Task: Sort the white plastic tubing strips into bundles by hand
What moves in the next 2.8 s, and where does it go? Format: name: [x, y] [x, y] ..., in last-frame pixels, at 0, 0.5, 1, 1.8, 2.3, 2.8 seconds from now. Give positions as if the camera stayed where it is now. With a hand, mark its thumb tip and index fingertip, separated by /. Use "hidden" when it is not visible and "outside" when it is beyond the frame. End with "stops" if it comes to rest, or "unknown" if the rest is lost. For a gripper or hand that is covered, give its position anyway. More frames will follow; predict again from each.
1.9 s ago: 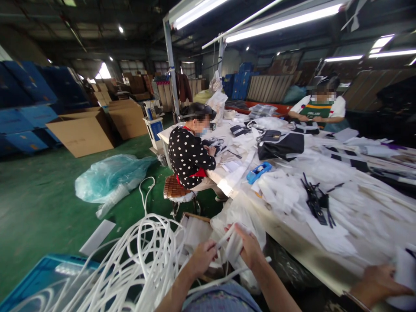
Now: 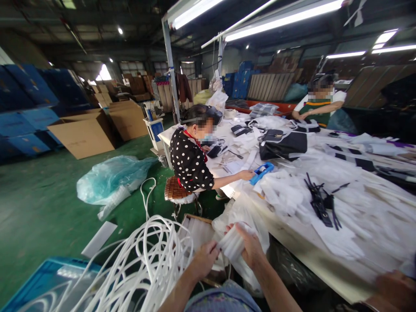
bundle of short white tubing strips: [232, 244] [230, 246] [228, 252] [252, 247] [222, 255] [234, 253]
long white plastic tubing: [196, 255] [195, 244] [195, 248] [185, 240] [189, 248] [192, 257]
left hand: [218, 250]/[219, 257] [200, 221]/[209, 225] [212, 236]/[221, 240] [200, 230]/[204, 242] unknown
right hand: [235, 223]/[237, 224] [223, 236]/[224, 234] [222, 235]/[223, 236] [248, 227]/[249, 229] [208, 248]/[212, 248] [234, 231]/[236, 231]

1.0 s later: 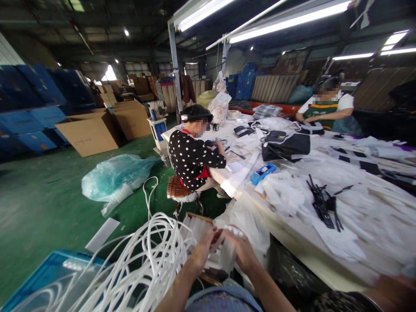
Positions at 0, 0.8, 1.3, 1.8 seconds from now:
bundle of short white tubing strips: [229, 247] [252, 243] [223, 249] [235, 248]
long white plastic tubing: [197, 243] [187, 234] [191, 242] [194, 251]
left hand: [214, 231]/[222, 236] [202, 225]/[205, 238] unknown
right hand: [224, 230]/[224, 232] [249, 224]/[249, 226] [209, 242]/[214, 242] [235, 227]/[237, 228]

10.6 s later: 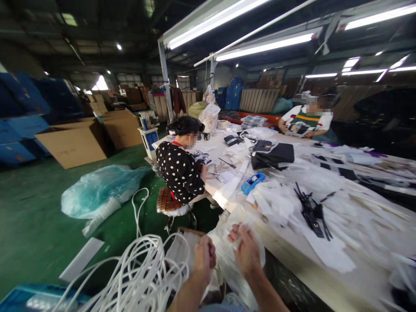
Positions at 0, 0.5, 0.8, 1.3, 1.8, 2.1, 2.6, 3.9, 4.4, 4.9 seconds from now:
bundle of short white tubing strips: [239, 242] [211, 249] [212, 249] [227, 256] [242, 245] [212, 248] [213, 252] [210, 260] [219, 260] [231, 254]
long white plastic tubing: [194, 249] [187, 255] [189, 260] [191, 268] [175, 245] [183, 252] [184, 258] [181, 259] [182, 270] hidden
left hand: [209, 233]/[210, 247] [200, 229]/[208, 228] unknown
right hand: [243, 224]/[241, 230] [207, 252]/[204, 250] [207, 249]/[204, 249] [228, 235]/[227, 239] [233, 236]/[233, 243] [209, 249]/[207, 251] unknown

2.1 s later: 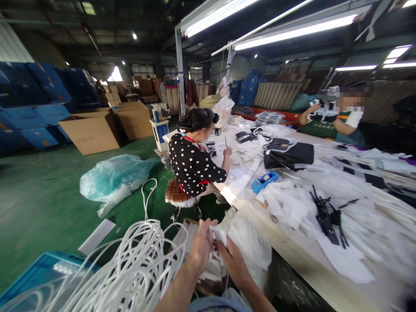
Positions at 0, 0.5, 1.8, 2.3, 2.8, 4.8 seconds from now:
bundle of short white tubing strips: [220, 239] [220, 243] [217, 250] [226, 251] [239, 247] [217, 252]
long white plastic tubing: [191, 239] [192, 245] [189, 246] [189, 255] hidden [187, 252]
left hand: [201, 218]/[214, 221] [207, 224]/[219, 226] [202, 227]/[216, 228] [214, 259]/[219, 263] unknown

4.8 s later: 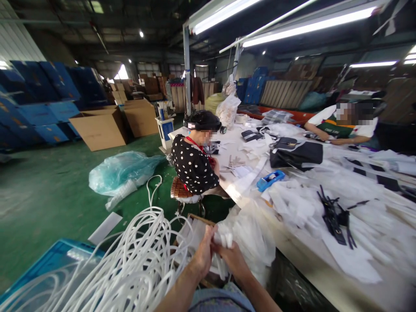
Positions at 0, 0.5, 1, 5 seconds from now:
bundle of short white tubing strips: [223, 244] [237, 243] [248, 242] [226, 235]
long white plastic tubing: [194, 242] [197, 249] [191, 232] hidden
left hand: [211, 223]/[222, 227] [224, 253]/[222, 260] [206, 227]/[208, 240] unknown
right hand: [214, 242]/[213, 245] [236, 227]/[234, 228] [245, 226]/[245, 231] [220, 229]/[214, 233]

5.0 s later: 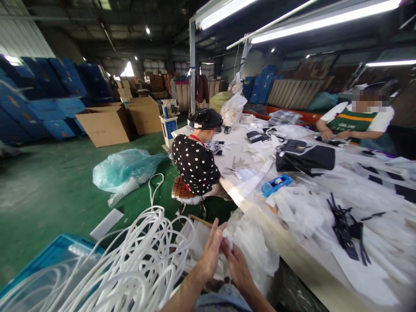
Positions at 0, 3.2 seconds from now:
bundle of short white tubing strips: [226, 245] [201, 251]

